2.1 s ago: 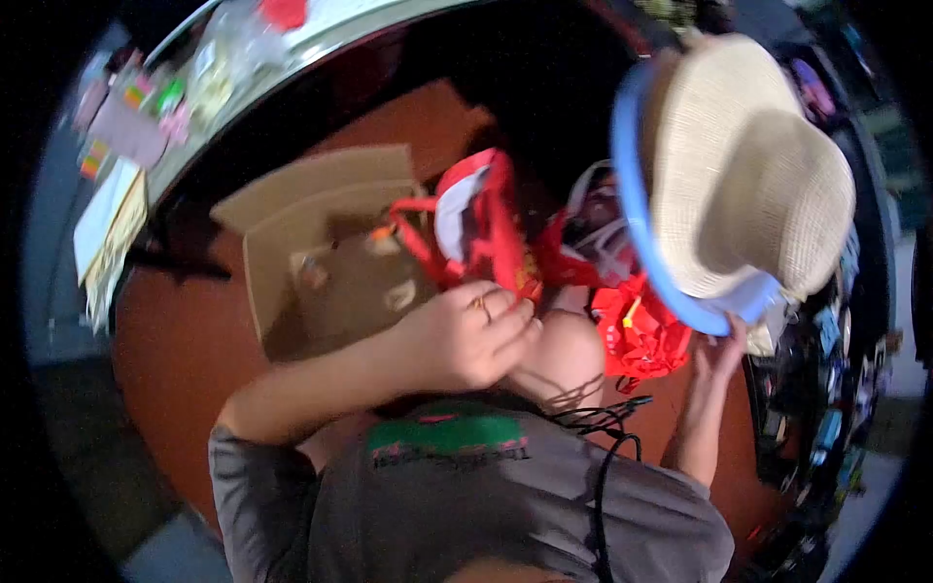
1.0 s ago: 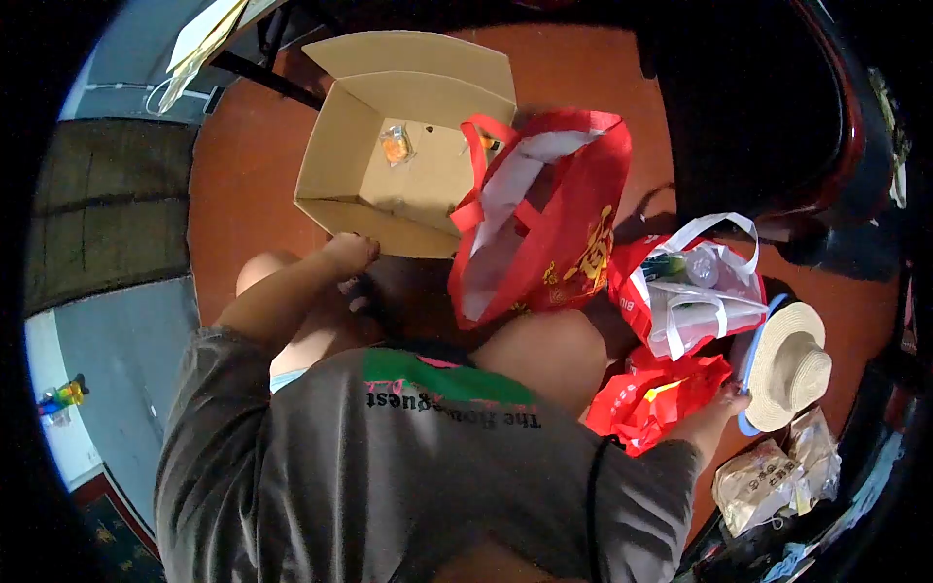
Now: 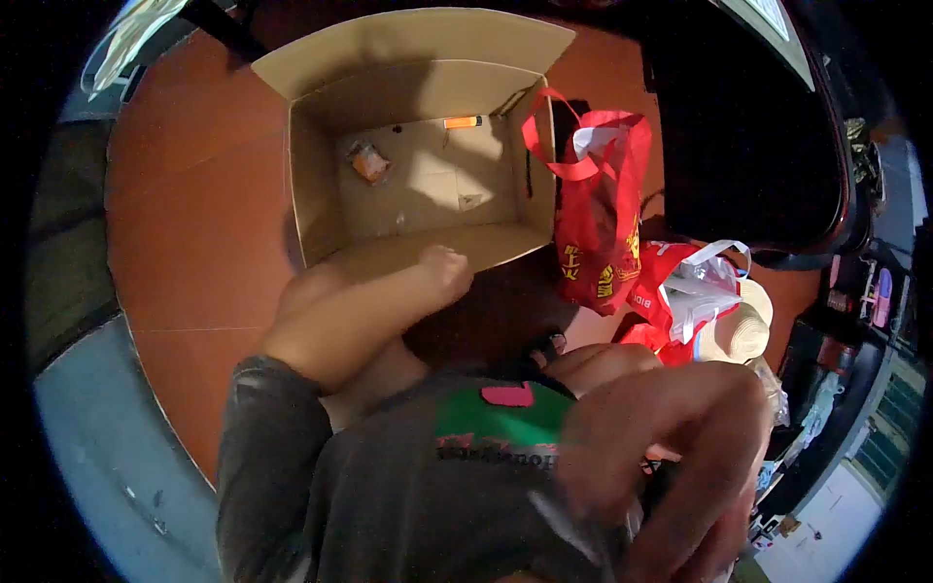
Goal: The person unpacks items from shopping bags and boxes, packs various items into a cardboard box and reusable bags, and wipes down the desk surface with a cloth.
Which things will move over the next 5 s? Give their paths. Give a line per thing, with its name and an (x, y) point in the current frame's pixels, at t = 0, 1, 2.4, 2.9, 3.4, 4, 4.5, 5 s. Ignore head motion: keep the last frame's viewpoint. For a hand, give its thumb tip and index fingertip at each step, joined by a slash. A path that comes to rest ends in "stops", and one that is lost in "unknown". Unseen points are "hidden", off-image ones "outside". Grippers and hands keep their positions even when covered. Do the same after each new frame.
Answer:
cardboard box: (420, 153) (418, 159) (408, 172) (420, 165) (430, 154) stops
orange lighter: (464, 122) (464, 122) (481, 149) (782, 21) (515, 111) hidden hidden hidden
left hand: (454, 283)/(450, 286) (448, 292)/(453, 287) (423, 301)/(428, 301) (429, 302)/(444, 278) (418, 161)/(392, 78) unknown
right hand: outside/(638, 550) outside (464, 153)/(474, 146) outside (507, 93)/(510, 74) outside outside outside

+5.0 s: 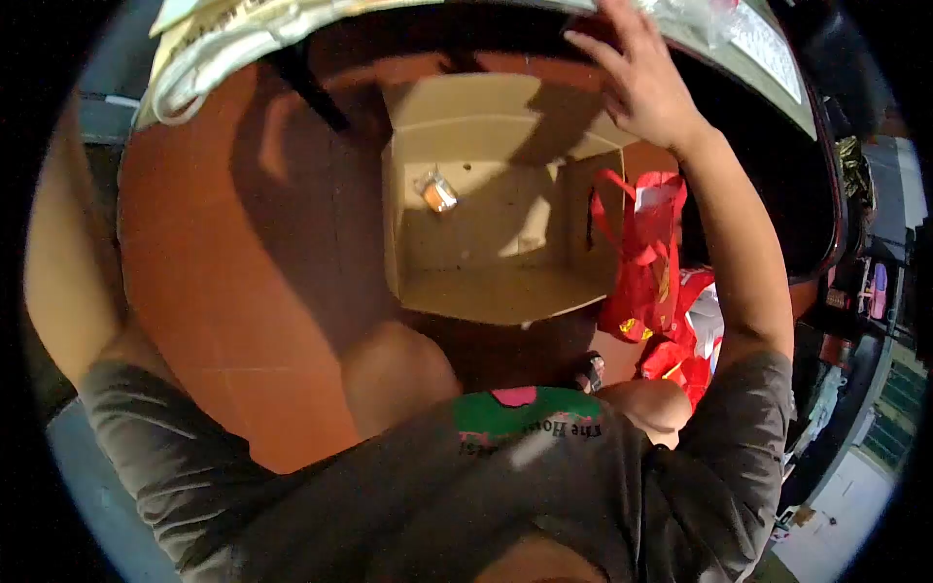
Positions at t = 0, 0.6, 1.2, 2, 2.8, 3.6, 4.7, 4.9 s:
wrapped bread bun: (437, 192) (437, 192) (437, 192) (462, 202) (543, 187) hidden hidden hidden
right hand: (606, 86)/(583, 29) (529, 208)/(530, 207) (485, 191)/(484, 182) (527, 225)/(524, 224) (583, 155)/(546, 90) (562, 45)/outside (559, 31)/outside (594, 69)/outside

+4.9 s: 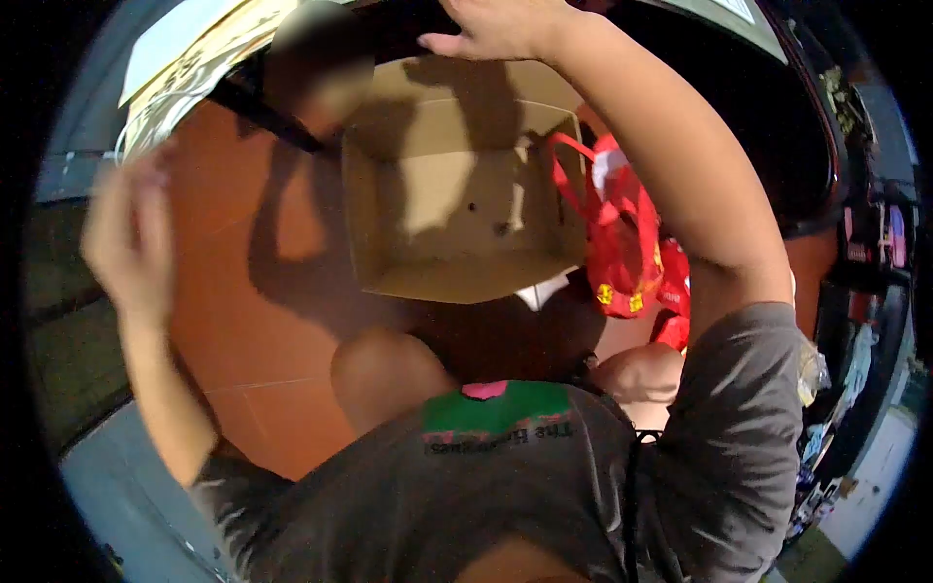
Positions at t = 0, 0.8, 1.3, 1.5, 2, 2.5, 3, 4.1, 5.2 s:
cardboard box: (464, 189) (426, 186) (352, 186) (338, 194) (311, 212) (315, 211) (333, 189) (502, 205) (558, 180)
red tote bag with gold print: (622, 230) (640, 225) (695, 221) (682, 213) (699, 195) (679, 188) (683, 194) (599, 129) (599, 129)
left hand: (147, 182)/(153, 144) (330, 266)/(329, 269) (297, 296)/(300, 291) (298, 313)/(298, 313) (320, 313)/(325, 313) (317, 302)/(315, 294) (346, 275)/(351, 266) (373, 256)/(370, 228) (438, 251)/(448, 244)
right hand: (437, 27)/outside (680, 287)/(667, 262) (716, 272)/(718, 257) (732, 253)/(735, 241) (727, 263)/(727, 237) (708, 257)/(716, 238) (755, 262)/(751, 226) (663, 177)/(616, 185) (659, 242)/(638, 233)

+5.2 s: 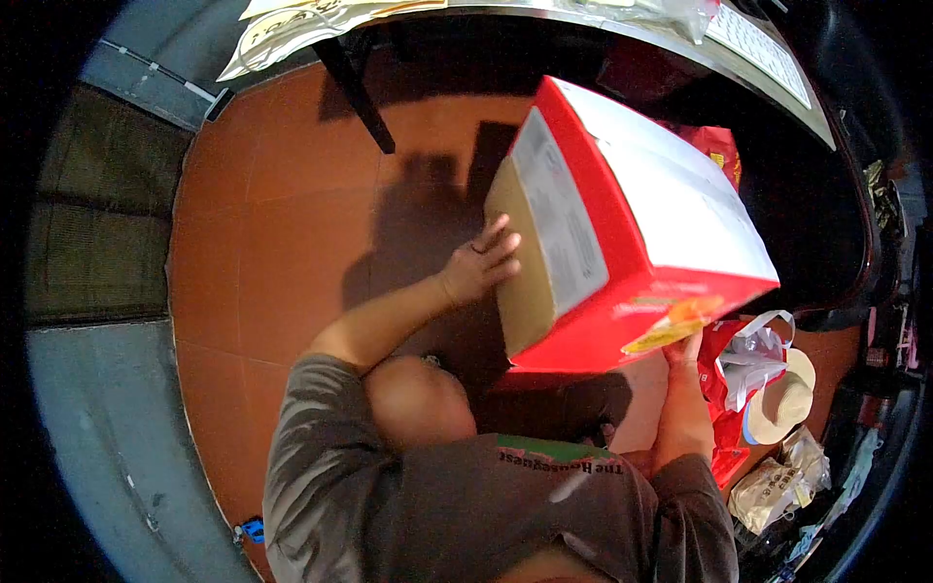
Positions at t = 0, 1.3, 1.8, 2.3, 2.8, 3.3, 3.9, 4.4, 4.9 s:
cardboard box: (620, 233) (458, 211) (489, 203) stops
folded cream bags with lettering: (313, 25) (313, 25) (313, 25) outside (297, 121) (486, 236) (461, 235) stops
left hand: (498, 268)/(512, 261) (363, 236)/(361, 239) (384, 219)/(379, 197) (213, 68)/(238, 72) (219, 222)/(225, 201) (394, 261)/(394, 227) (378, 220)/(381, 183) (380, 246)/(372, 203) (377, 240)/(371, 200)
right hand: (700, 313)/(683, 301) (582, 261)/(584, 242) (590, 283)/(600, 265) (611, 290)/(623, 261) (594, 286)/(586, 257) (558, 253)/(571, 223) (506, 248)/(506, 252) unknown

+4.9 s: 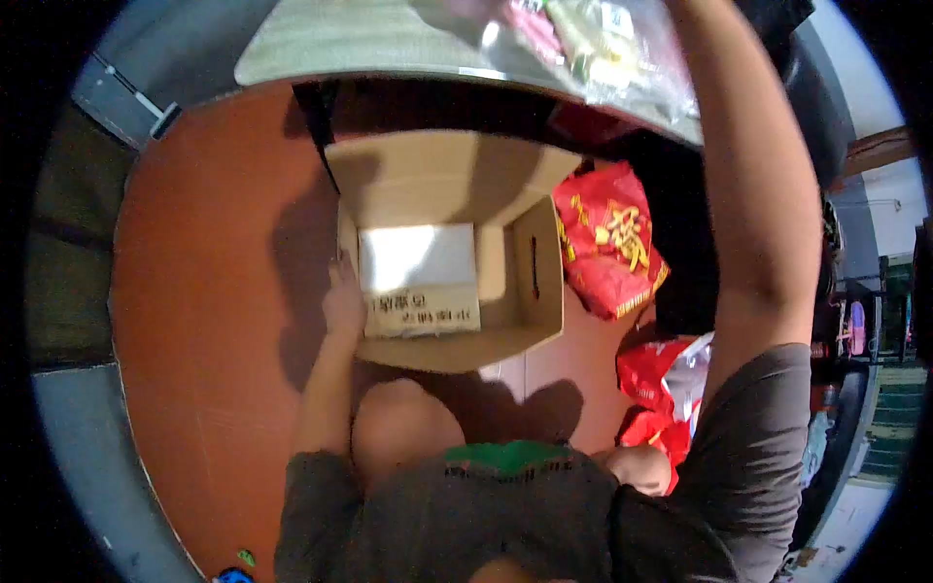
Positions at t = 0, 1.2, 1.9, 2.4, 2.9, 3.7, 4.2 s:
clear plastic bag with pale contents: (615, 47) (615, 47) (616, 27) (669, 155) (502, 268) (469, 272) (464, 286)
left hand: (348, 296)/(341, 254) (352, 292)/(341, 252) (350, 292)/(342, 253) (352, 289)/(344, 254) (355, 289)/(346, 252) (445, 276)/(445, 263) (462, 283)/(459, 261)

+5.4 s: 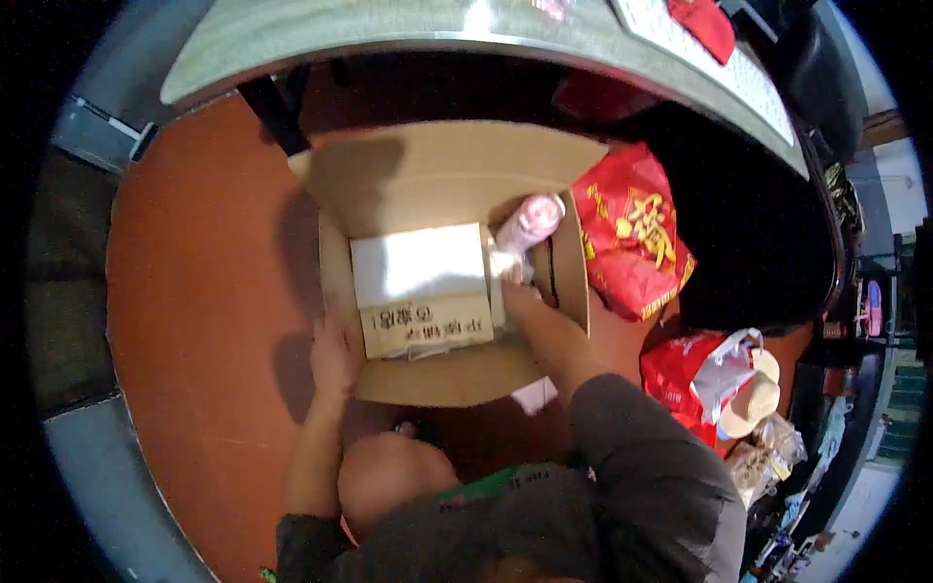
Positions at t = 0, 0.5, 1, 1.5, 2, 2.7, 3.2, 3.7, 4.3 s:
small green bottle with clear cap: hidden outside (522, 194) (510, 324) (507, 330) (517, 331) stops
pink item in clear wrapper: (550, 7) (550, 7) (550, 7) (550, 7) (550, 7) outside (460, 109) (507, 261) (515, 278)
right hand: (512, 300)/(507, 277) outside unknown

